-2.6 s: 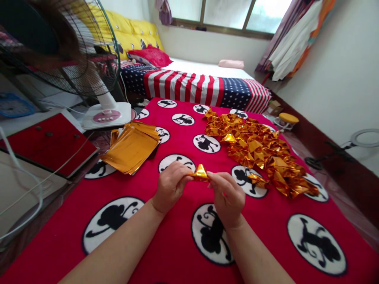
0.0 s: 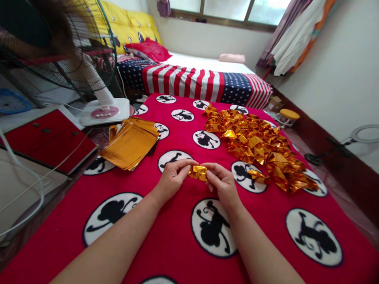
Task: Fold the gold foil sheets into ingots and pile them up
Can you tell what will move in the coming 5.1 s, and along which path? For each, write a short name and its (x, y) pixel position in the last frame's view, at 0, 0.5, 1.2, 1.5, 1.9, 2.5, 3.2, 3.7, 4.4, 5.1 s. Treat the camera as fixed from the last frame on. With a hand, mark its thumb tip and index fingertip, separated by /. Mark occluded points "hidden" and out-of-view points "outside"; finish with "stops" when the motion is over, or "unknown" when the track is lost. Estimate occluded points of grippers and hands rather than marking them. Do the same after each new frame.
left hand: (191, 167)/(198, 166) (191, 167)/(197, 168) (199, 173)/(199, 164) (198, 171)/(198, 164) (196, 169)/(198, 165) (196, 168)/(198, 167) (196, 168)/(196, 165) (192, 163)/(189, 168) (190, 163)/(188, 173) (190, 163)/(189, 172)
right hand: (206, 172)/(202, 168) (206, 173)/(202, 170) (210, 168)/(211, 167) (205, 171)/(209, 169) (203, 170)/(207, 170) (202, 169)/(206, 171) (208, 169)/(208, 168) (207, 170)/(209, 167) (204, 168)/(208, 181) (207, 166)/(208, 179)

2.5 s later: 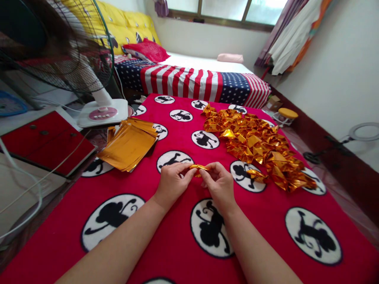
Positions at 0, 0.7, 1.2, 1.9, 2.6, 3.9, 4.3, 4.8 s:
left hand: (195, 169)/(197, 167) (195, 169)/(194, 165) (190, 164)/(188, 169) (189, 164)/(187, 173) (189, 163)/(188, 173) (191, 166)/(188, 177) (190, 164)/(188, 176) (188, 161)/(185, 174)
right hand: (201, 170)/(205, 171) (207, 169)/(207, 168) (206, 170)/(208, 168) (203, 168)/(207, 181) (206, 166)/(207, 179) (205, 169)/(206, 175) stops

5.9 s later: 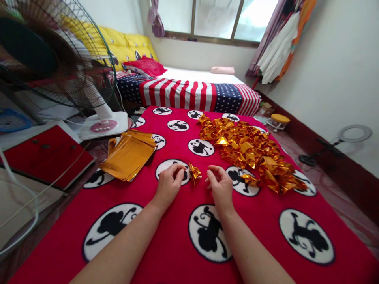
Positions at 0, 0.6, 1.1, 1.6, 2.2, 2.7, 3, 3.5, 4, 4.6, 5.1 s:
folded gold foil ingot: (194, 173) (193, 175) (190, 173) (192, 175) (192, 175) (192, 175) (191, 173) (186, 168) (192, 169) (194, 172) (194, 172)
left hand: (184, 170)/(186, 170) (186, 168)/(185, 174) (183, 167)/(178, 167) (189, 172)/(186, 171) (189, 171)/(185, 168) (189, 171)/(188, 171) (185, 168)/(182, 167) (179, 165)/(177, 164) (180, 164)/(178, 161) (185, 172)/(187, 169) (185, 174)/(188, 172)
right hand: (208, 170)/(208, 170) (200, 183)/(200, 183) (204, 181)/(201, 176) (199, 176)/(196, 175) (202, 174)/(199, 175) (203, 173)/(200, 175) (207, 171)/(204, 168) (200, 174)/(201, 169) (205, 172)/(206, 171) (202, 176)/(204, 172) (202, 176)/(203, 172)

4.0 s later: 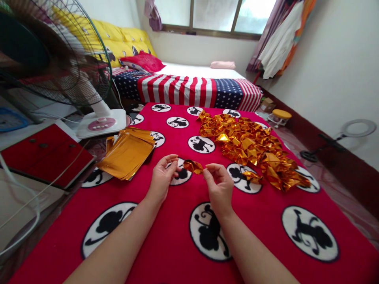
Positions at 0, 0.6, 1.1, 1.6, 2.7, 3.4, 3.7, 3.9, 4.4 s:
left hand: (179, 162)/(177, 158) (185, 170)/(187, 167) (185, 172)/(188, 170) (185, 172)/(187, 171) (184, 165)/(184, 166) (186, 166)/(181, 165) (187, 170)/(180, 164) (187, 169)/(185, 167) (196, 175)/(194, 178)
right hand: (206, 170)/(207, 168) (203, 174)/(204, 170) (203, 174)/(203, 170) (203, 173)/(204, 170) (206, 173)/(204, 167) (204, 172)/(203, 185) (206, 167)/(206, 181) (208, 166)/(208, 180) unknown

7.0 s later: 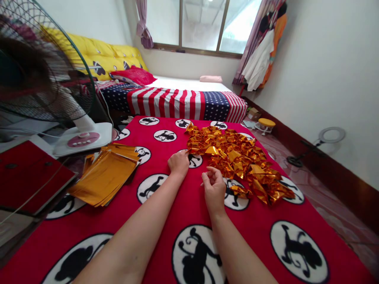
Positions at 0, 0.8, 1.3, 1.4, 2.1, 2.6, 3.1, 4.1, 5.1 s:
folded gold foil ingot: hidden hidden hidden hidden hidden (213, 139) (213, 136) (213, 152) hidden
left hand: (187, 153)/(186, 155) (189, 155)/(189, 156) (190, 155)/(189, 154) (189, 155)/(189, 151) (185, 162)/(190, 158) (186, 161)/(190, 158) (187, 161)/(191, 158) (182, 158)/(186, 155) (192, 160)/(191, 157)
right hand: (204, 173)/(207, 169) (202, 173)/(205, 170) (202, 172)/(204, 170) (203, 172)/(205, 170) (218, 153)/(215, 151) (215, 141)/(214, 139) (221, 137)/(221, 135) (209, 158)/(209, 162) (219, 151)/(213, 149)

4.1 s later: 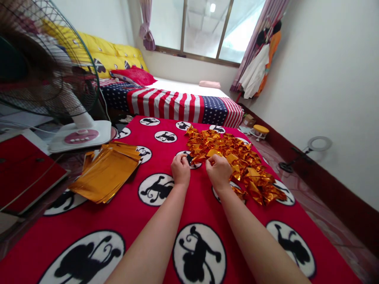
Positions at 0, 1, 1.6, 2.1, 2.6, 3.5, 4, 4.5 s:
left hand: (183, 159)/(187, 156) (192, 161)/(191, 158) (194, 157)/(194, 166) (195, 158)/(199, 162) (200, 161)/(203, 165) (201, 168)/(204, 171) (177, 181)/(181, 180) (124, 169)/(116, 157)
right hand: (210, 160)/(209, 164) (218, 153)/(212, 152) (204, 171)/(201, 171) (202, 172)/(196, 165) (212, 171)/(207, 167) (209, 176)/(203, 174) stops

